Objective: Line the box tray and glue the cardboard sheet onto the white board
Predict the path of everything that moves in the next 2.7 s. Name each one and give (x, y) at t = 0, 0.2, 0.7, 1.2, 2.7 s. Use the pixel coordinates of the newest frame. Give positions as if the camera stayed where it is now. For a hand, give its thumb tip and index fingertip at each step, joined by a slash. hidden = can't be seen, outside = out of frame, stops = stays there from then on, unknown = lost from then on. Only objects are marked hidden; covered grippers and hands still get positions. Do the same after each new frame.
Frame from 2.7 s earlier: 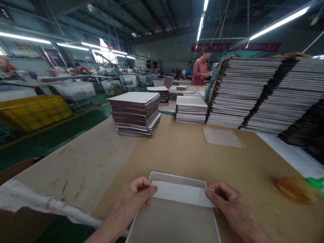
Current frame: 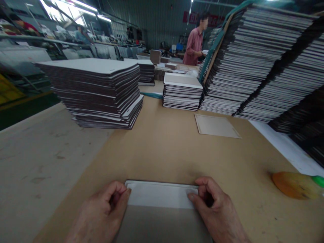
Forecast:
left hand: (129, 190)/(123, 204) (129, 188)/(123, 197) (116, 191)/(117, 191) outside/(135, 209) outside/(144, 202)
right hand: (193, 192)/(196, 186) (192, 193)/(197, 187) (220, 181)/(219, 188) (189, 238)/(186, 200) (183, 233)/(190, 209)

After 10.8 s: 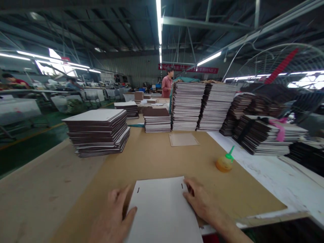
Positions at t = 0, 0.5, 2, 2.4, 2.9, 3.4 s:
white board with two slots: (161, 213) (156, 190) stops
thin grey cardboard sheet: (183, 140) (183, 140) (181, 136) (155, 138) (143, 159) (146, 188)
left hand: (134, 203)/(132, 186) (154, 165)/(158, 161) unknown
right hand: (186, 191)/(183, 185) (194, 145)/(196, 142) (193, 136)/(194, 137) (171, 149)/(166, 147) (164, 177)/(158, 169) (176, 162)/(172, 160)

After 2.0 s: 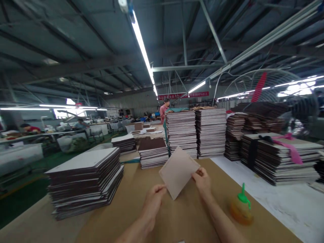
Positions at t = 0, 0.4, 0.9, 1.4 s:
thin grey cardboard sheet: (179, 172) (139, 190) (125, 224) outside
right hand: (192, 172)/(194, 172) (161, 204)/(151, 205) outside (168, 227)/(164, 220)

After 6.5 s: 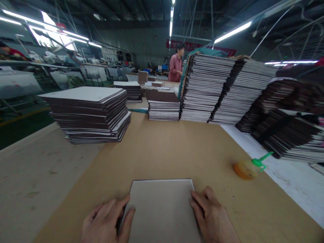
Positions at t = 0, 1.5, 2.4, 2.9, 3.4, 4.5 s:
glue bottle with green nozzle: (248, 169) (246, 170) (154, 205) (145, 204) (142, 195) (138, 195)
right hand: (194, 200)/(188, 198) (234, 169)/(245, 163) (153, 200)/(158, 184) (149, 196)/(151, 189) (143, 193)/(147, 185) (133, 192)/(142, 184)

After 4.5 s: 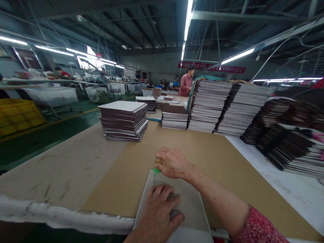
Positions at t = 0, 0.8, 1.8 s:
glue bottle with green nozzle: (160, 163) (161, 161) (196, 163)
right hand: (155, 166)/(160, 163) (156, 163)/(161, 161) (194, 162)/(198, 163)

